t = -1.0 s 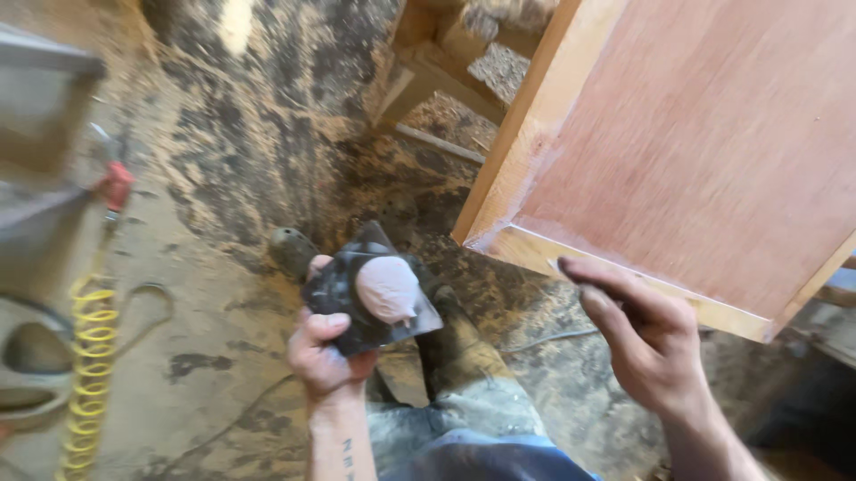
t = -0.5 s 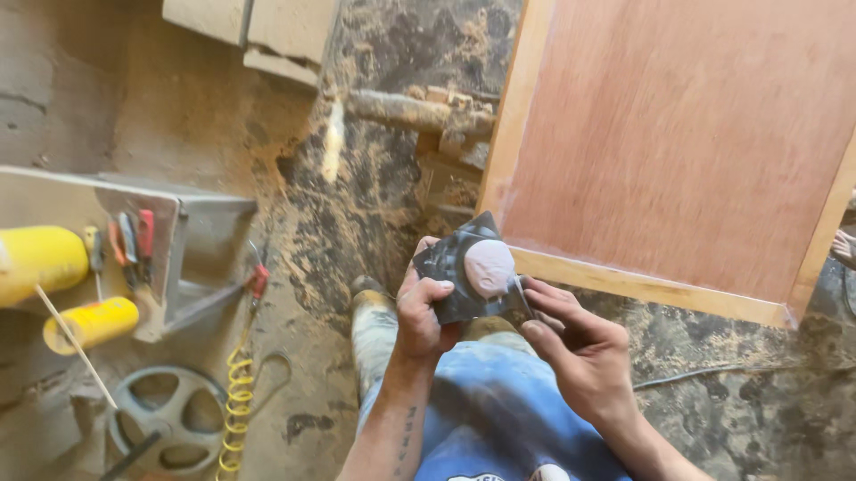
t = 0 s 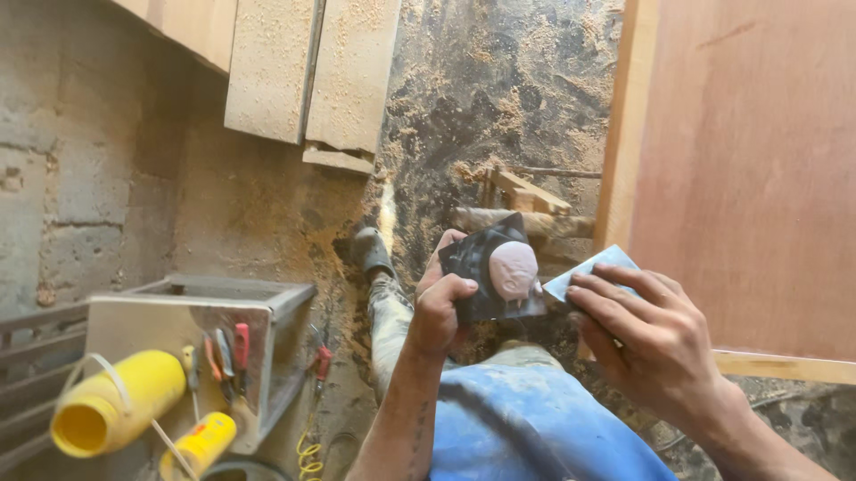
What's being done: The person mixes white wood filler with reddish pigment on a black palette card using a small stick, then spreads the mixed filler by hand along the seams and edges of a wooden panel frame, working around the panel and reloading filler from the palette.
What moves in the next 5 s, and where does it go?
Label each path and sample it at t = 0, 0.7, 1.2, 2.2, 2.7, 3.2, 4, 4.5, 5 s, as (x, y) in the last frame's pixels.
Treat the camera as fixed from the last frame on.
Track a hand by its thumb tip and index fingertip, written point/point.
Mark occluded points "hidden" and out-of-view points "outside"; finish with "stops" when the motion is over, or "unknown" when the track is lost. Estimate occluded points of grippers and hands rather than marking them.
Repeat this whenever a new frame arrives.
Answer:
black palette card with pink filler: (492, 271) (350, 65) outside outside outside outside outside outside outside
small black scraper card: (588, 277) (410, 49) outside outside outside outside outside outside outside
left hand: (466, 284)/(475, 247) (315, 79)/(334, 34) outside outside outside outside outside outside outside
right hand: (580, 318)/(574, 295) (402, 90)/(402, 61) outside outside outside outside outside outside outside

